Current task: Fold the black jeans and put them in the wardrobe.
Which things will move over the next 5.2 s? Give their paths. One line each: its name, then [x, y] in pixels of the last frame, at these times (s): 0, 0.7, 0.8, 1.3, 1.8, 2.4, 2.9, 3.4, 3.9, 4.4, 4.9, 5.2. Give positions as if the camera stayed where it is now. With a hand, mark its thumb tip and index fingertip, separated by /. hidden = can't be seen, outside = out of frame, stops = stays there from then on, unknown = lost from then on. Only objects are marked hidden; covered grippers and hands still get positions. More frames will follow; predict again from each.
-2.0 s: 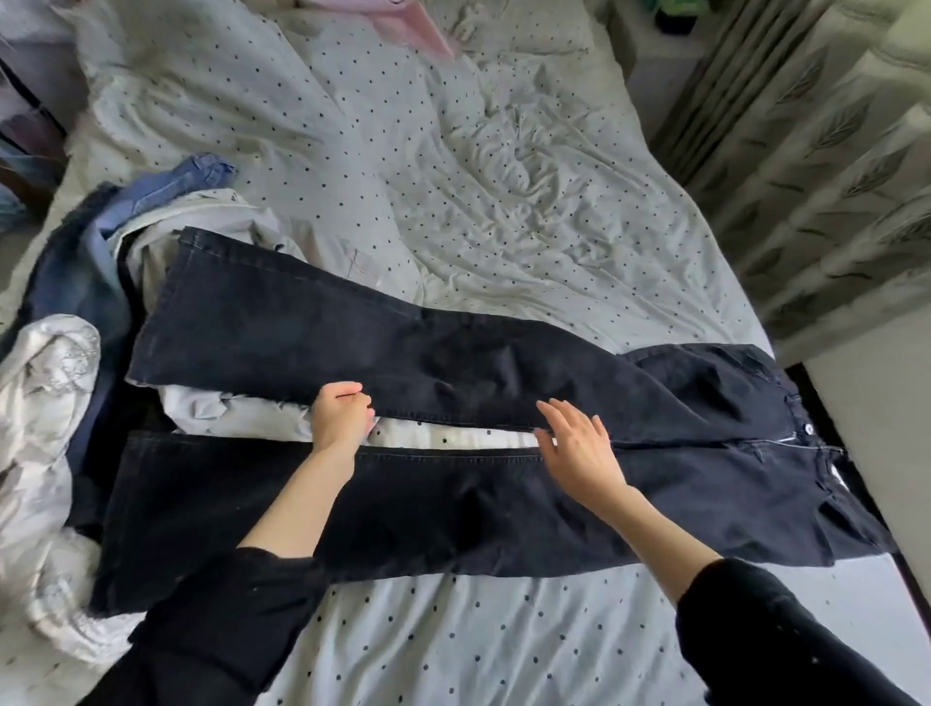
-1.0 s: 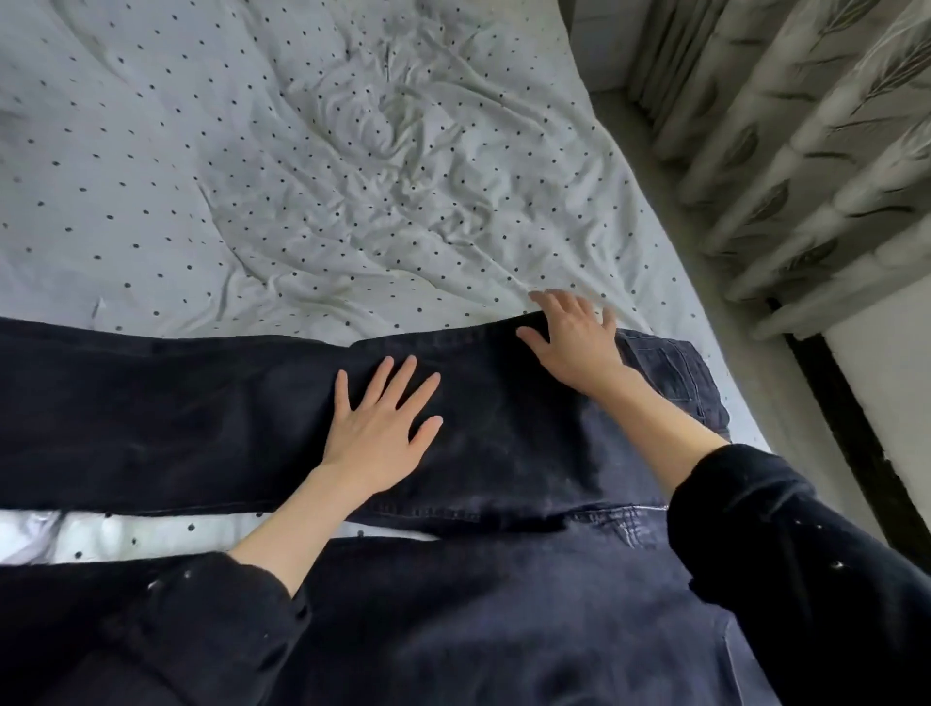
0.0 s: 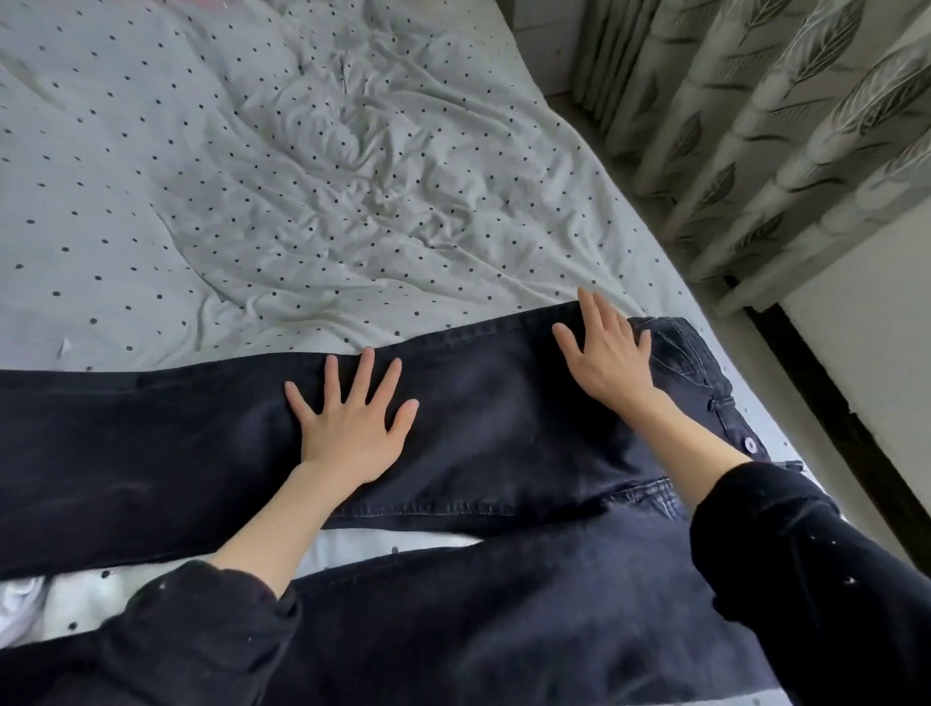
black jeans: [422, 473] [462, 504] [493, 519] [551, 563] [530, 614] outside [506, 636] [504, 506] [365, 531] [213, 537] [79, 594] [58, 521]
left hand: [410, 399]/[393, 355] [691, 515]/[682, 449] [704, 509]/[689, 445] [747, 618]/[731, 540] outside/[622, 664] outside [606, 488]/[594, 492] [558, 405]/[546, 402] [313, 512]/[309, 478] outside outside outside
right hand: [556, 325]/[581, 290] [766, 508]/[776, 530] [782, 514]/[833, 547] [878, 633]/[879, 641] [919, 647]/outside outside outside [676, 471]/[684, 430] [544, 482]/[571, 440] [88, 617]/[104, 540] outside outside

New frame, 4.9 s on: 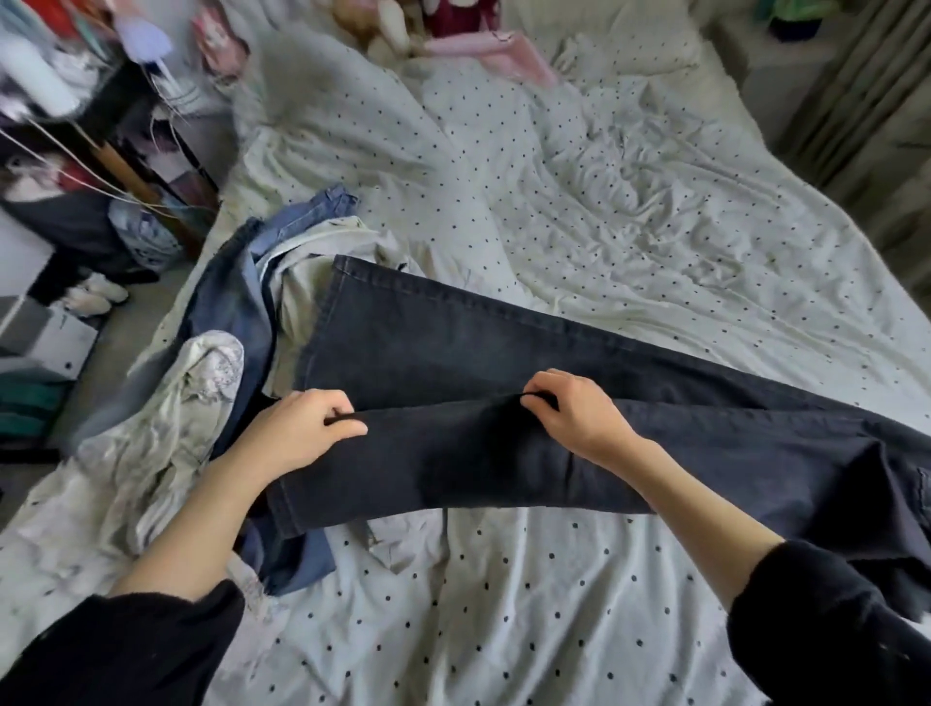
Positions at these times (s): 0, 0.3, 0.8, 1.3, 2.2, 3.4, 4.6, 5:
black jeans: [626, 429] [580, 391] [565, 389] [586, 392] [583, 373] [686, 417] [828, 459] [809, 466]
left hand: [367, 423]/[352, 430] [362, 276]/[365, 272] [367, 281]/[348, 250] [334, 309]/[314, 325] [400, 290]/[397, 265] [457, 374]/[441, 353] [663, 438]/[661, 398] [670, 411]/[660, 386]
right hand: [523, 394]/[522, 399] [533, 308]/[531, 316] [547, 319]/[567, 327] [503, 364]/[516, 331] [448, 339]/[457, 311] [532, 393]/[539, 354] [716, 424]/[710, 423] [779, 379]/[769, 373]

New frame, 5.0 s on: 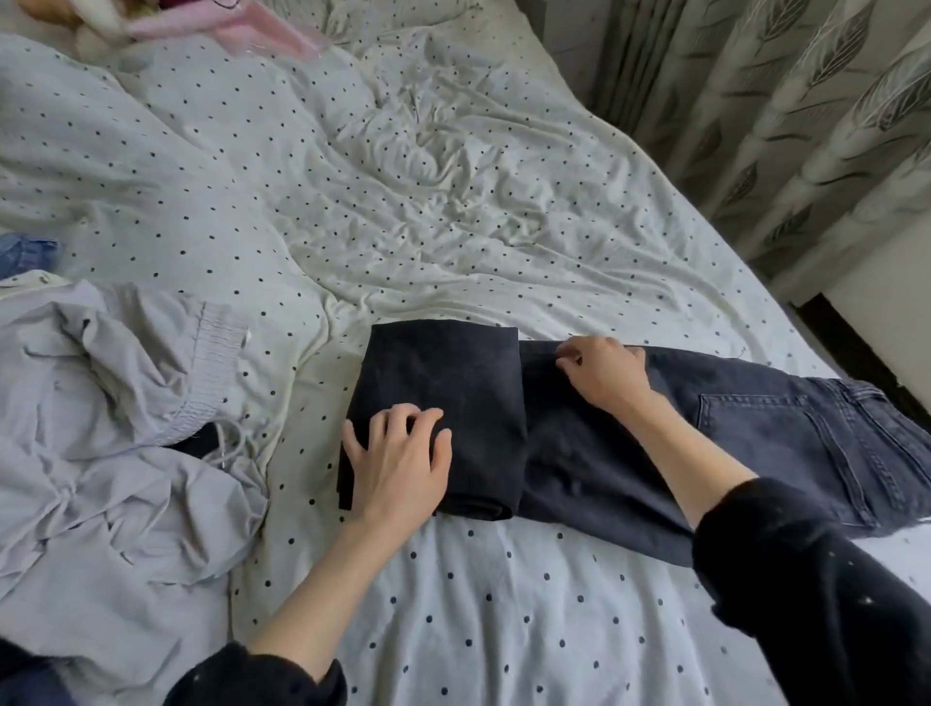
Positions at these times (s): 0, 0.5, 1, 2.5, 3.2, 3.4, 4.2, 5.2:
black jeans: [596, 444] [596, 444] [589, 434] [734, 446] [884, 444] [872, 455] [848, 456] hidden
left hand: [440, 429]/[436, 399] [481, 430]/[469, 378] [366, 409]/[353, 391] [585, 396]/[606, 399] [864, 428]/[858, 394] [882, 460]/[873, 406] [806, 420]/[776, 423] unknown
right hand: [561, 354]/[558, 345] [561, 342]/[563, 342] [461, 444]/[467, 405] [696, 465]/[673, 428] outside outside [919, 455]/[871, 460] unknown

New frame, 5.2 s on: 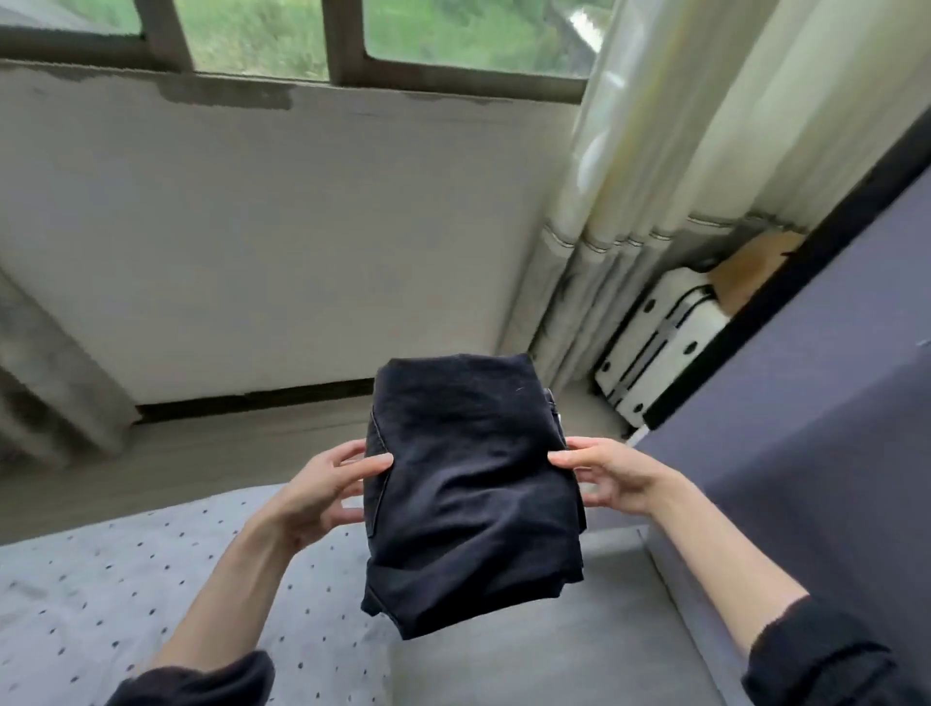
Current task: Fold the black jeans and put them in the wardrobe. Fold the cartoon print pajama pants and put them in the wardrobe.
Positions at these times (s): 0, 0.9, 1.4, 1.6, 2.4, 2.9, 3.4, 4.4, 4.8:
black jeans: [471, 488] outside hidden outside outside outside outside hidden hidden
left hand: [392, 460]/[398, 445] outside outside outside outside outside unknown
right hand: [547, 466]/[531, 455] outside unknown

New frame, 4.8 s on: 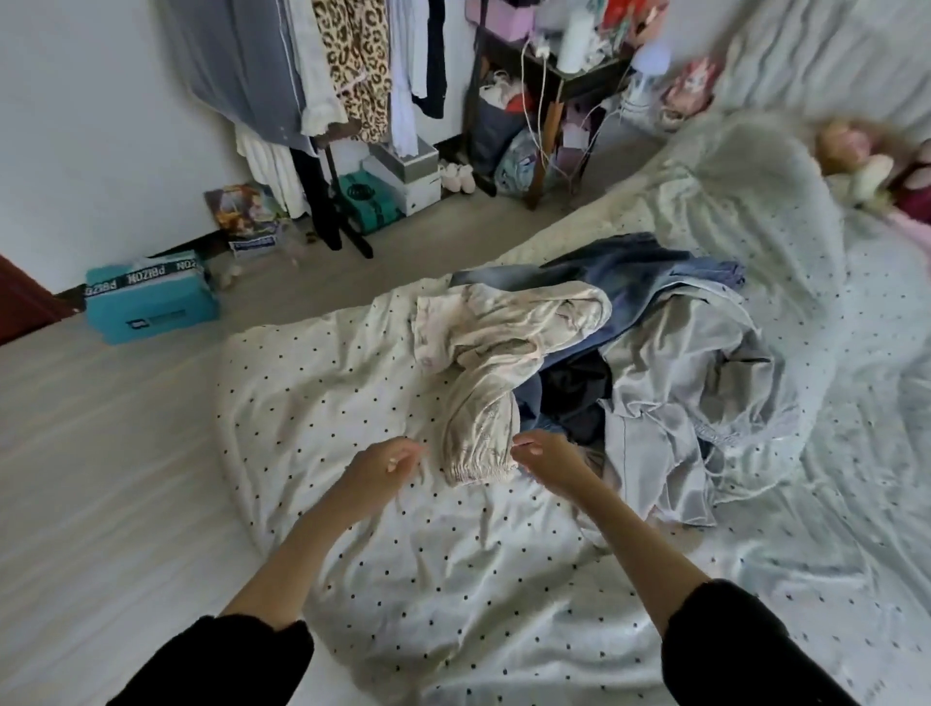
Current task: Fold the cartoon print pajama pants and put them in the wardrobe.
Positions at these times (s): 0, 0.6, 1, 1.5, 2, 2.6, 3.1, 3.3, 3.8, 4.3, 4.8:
cream cartoon print pajama pants: [502, 346] [502, 346] [502, 346] [501, 341] [526, 372] [554, 361] [645, 198] [727, 98] outside [787, 213] [696, 266]
left hand: [415, 453]/[428, 447] [467, 488]/[471, 442] [460, 487]/[472, 443] [490, 390]/[513, 386] [632, 312]/[651, 289] [532, 280]/[551, 284] outside unknown
right hand: [511, 451]/[512, 443] [499, 461]/[496, 466] [498, 485]/[510, 467] [472, 446]/[486, 421] [540, 386]/[535, 371] [754, 379]/[737, 367] outside unknown

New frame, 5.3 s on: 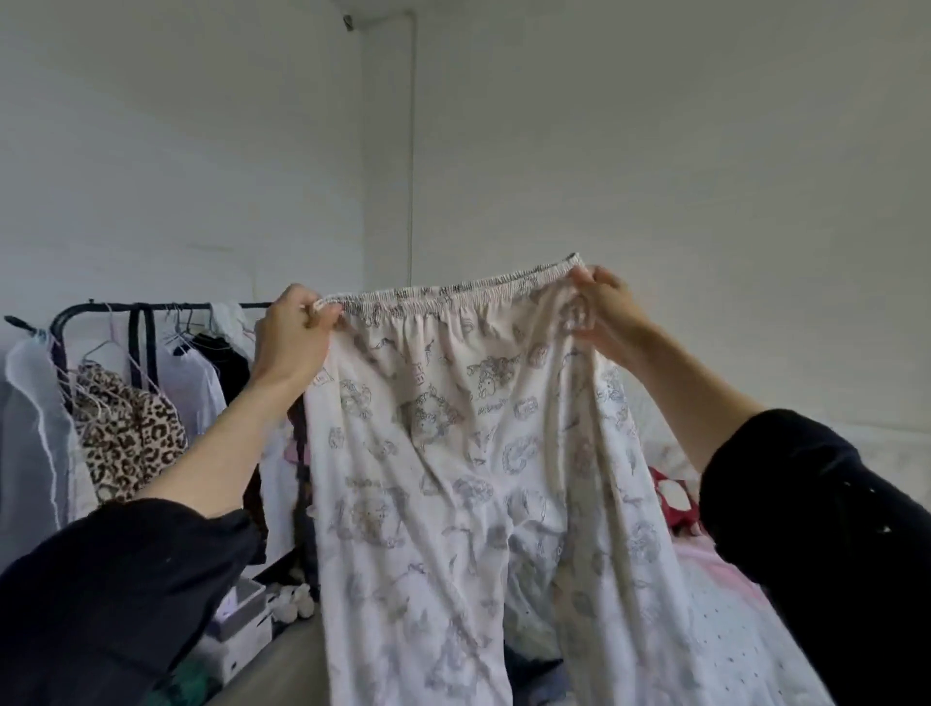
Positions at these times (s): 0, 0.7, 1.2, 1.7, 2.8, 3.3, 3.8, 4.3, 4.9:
cream cartoon print pajama pants: [480, 502] [466, 608] outside outside outside outside outside outside outside
left hand: [334, 304]/[326, 309] [496, 497]/[460, 539] unknown
right hand: [565, 276]/[564, 287] [807, 422]/[799, 433] outside unknown

